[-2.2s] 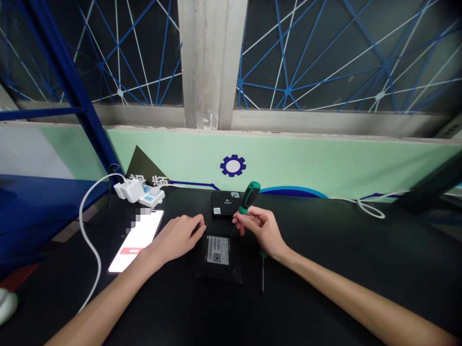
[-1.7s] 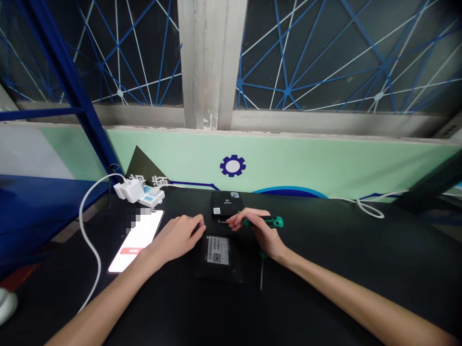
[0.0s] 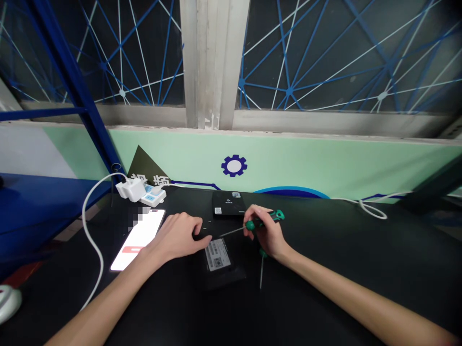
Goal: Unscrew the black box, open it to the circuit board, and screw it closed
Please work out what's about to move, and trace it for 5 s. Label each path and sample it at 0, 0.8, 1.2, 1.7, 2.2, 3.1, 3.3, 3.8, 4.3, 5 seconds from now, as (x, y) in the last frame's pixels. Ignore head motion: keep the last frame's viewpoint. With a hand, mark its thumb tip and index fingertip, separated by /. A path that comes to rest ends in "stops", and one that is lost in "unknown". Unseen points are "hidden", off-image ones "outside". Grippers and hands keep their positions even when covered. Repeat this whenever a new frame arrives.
green and black screwdriver: (252, 225) (262, 226) (260, 226) (247, 218) (243, 221) stops
left hand: (209, 235)/(193, 238) (207, 228)/(188, 246) (211, 230)/(188, 252) (209, 232)/(188, 257) (206, 231)/(185, 252) (204, 227)/(187, 244) stops
right hand: (253, 206)/(245, 223) (250, 211)/(257, 227) (247, 208)/(254, 221) (235, 226)/(234, 220) (234, 231)/(235, 226) (241, 226)/(233, 226) (239, 228)/(234, 223) (242, 225)/(233, 226) (236, 228)/(232, 227) (242, 224)/(231, 226)

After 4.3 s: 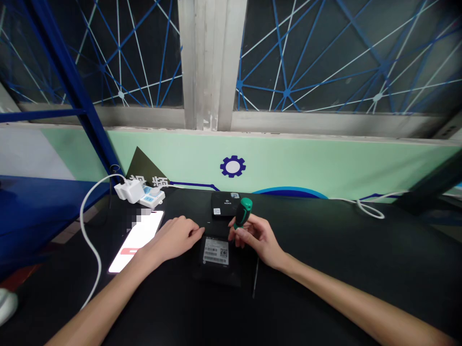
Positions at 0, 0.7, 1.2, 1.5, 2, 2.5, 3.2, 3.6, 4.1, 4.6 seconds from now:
right hand: (234, 229)/(230, 227) (241, 224)/(229, 226) (224, 240)/(234, 236) (227, 240)/(232, 239) (230, 234)/(228, 240) (226, 241)/(232, 235) (228, 238)/(232, 240) (232, 235)/(230, 238) stops

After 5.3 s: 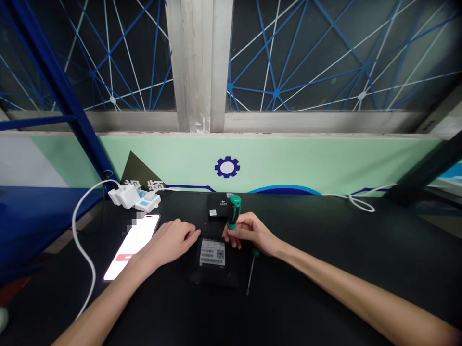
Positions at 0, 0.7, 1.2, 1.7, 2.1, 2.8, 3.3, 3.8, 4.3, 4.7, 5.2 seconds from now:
green and black screwdriver: (232, 222) (232, 221) (232, 221) (232, 221) (231, 221) (232, 220) (236, 214) (246, 213) (242, 221) (241, 222) (237, 224)
left hand: (200, 230)/(183, 244) (200, 230)/(183, 244) (199, 230)/(182, 243) (200, 230)/(183, 243) (200, 231)/(184, 246) (200, 230)/(184, 244) (200, 230)/(183, 245) (200, 230)/(182, 244) (199, 230)/(182, 244) (204, 237)/(183, 245) (206, 245)/(184, 246)
right hand: (227, 231)/(225, 238) (227, 231)/(229, 236) (228, 231)/(226, 237) (227, 232)/(223, 232) (227, 231)/(228, 234) (228, 230)/(226, 234) (231, 222)/(228, 227) (234, 218)/(232, 219) (241, 208)/(233, 224) (228, 217)/(230, 224) (231, 217)/(232, 224)

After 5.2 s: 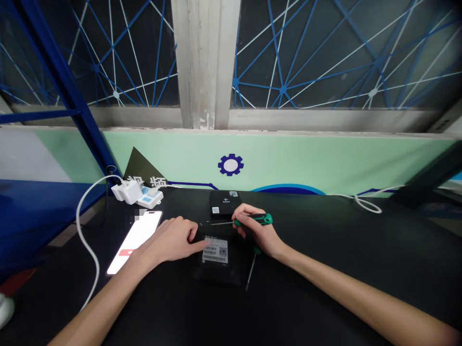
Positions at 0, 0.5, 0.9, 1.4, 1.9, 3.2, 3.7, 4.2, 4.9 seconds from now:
green and black screwdriver: (241, 222) (252, 219) (258, 216) (246, 235) (243, 244) stops
green and black screwdriver: (256, 250) (256, 250) (256, 250) (256, 250) (256, 250) (258, 235) (249, 207) (241, 204) (229, 200)
left hand: (209, 242)/(186, 243) (209, 244)/(200, 240) (210, 232)/(203, 235) (211, 227)/(207, 228) (206, 225)/(200, 231) (206, 228)/(202, 232) (207, 229)/(204, 230) (208, 231)/(206, 229) (208, 233)/(206, 232)
right hand: (235, 214)/(235, 222) (253, 200)/(250, 217) (250, 192)/(258, 208) (236, 208)/(241, 216) (232, 227)/(232, 221) (245, 214)/(251, 210) (249, 184)/(249, 194) (243, 185)/(249, 192) (222, 188)/(231, 191)

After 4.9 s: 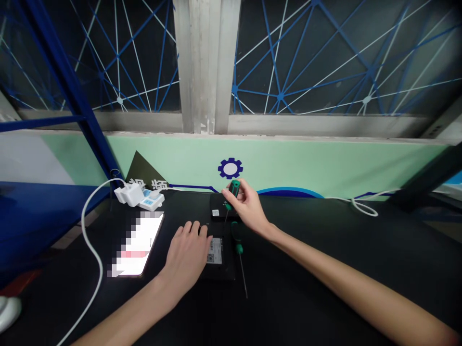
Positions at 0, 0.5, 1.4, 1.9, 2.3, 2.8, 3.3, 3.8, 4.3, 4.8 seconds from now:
green and black screwdriver: (229, 204) (234, 203) (232, 202) (230, 206) (230, 208) (228, 208) (235, 203) (249, 216) (258, 247) (255, 254)
left hand: (209, 235)/(206, 234) (211, 241)/(212, 231) (210, 243)/(214, 231) (209, 244)/(213, 232) (209, 247)/(213, 232) (208, 245)/(210, 233) (207, 241)/(208, 235) (210, 240)/(211, 233) (205, 237)/(207, 230) (202, 236)/(205, 231)
right hand: (222, 192)/(230, 195) (222, 176)/(234, 190) (228, 175)/(235, 183) (226, 183)/(233, 189) (224, 186)/(230, 190) (225, 183)/(229, 189) (235, 173)/(240, 183) (240, 190)/(242, 201) (242, 224)/(244, 229) (242, 226)/(239, 223)

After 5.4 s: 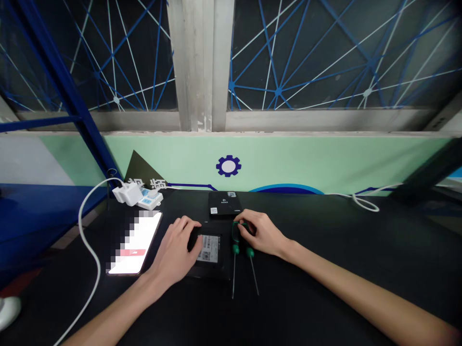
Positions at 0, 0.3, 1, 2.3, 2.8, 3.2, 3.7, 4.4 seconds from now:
green and black screwdriver: (236, 249) (240, 257) (236, 262) stops
black box cover with white label: (209, 250) (209, 250) (208, 249) (229, 215) (232, 213) (232, 212) (231, 208) (231, 208)
left hand: (200, 234)/(203, 229) (199, 234)/(203, 229) (184, 229)/(194, 228) (187, 234)/(182, 244) (186, 235)/(182, 247) (186, 235)/(181, 246) (188, 232)/(186, 243) (185, 234)/(183, 247)
right hand: (240, 226)/(235, 226) (241, 231)/(233, 230) (226, 257)/(218, 227) (231, 229)/(245, 220) (227, 225)/(244, 217) (227, 224)/(245, 215) (224, 242)/(223, 238) (222, 241)/(221, 237)

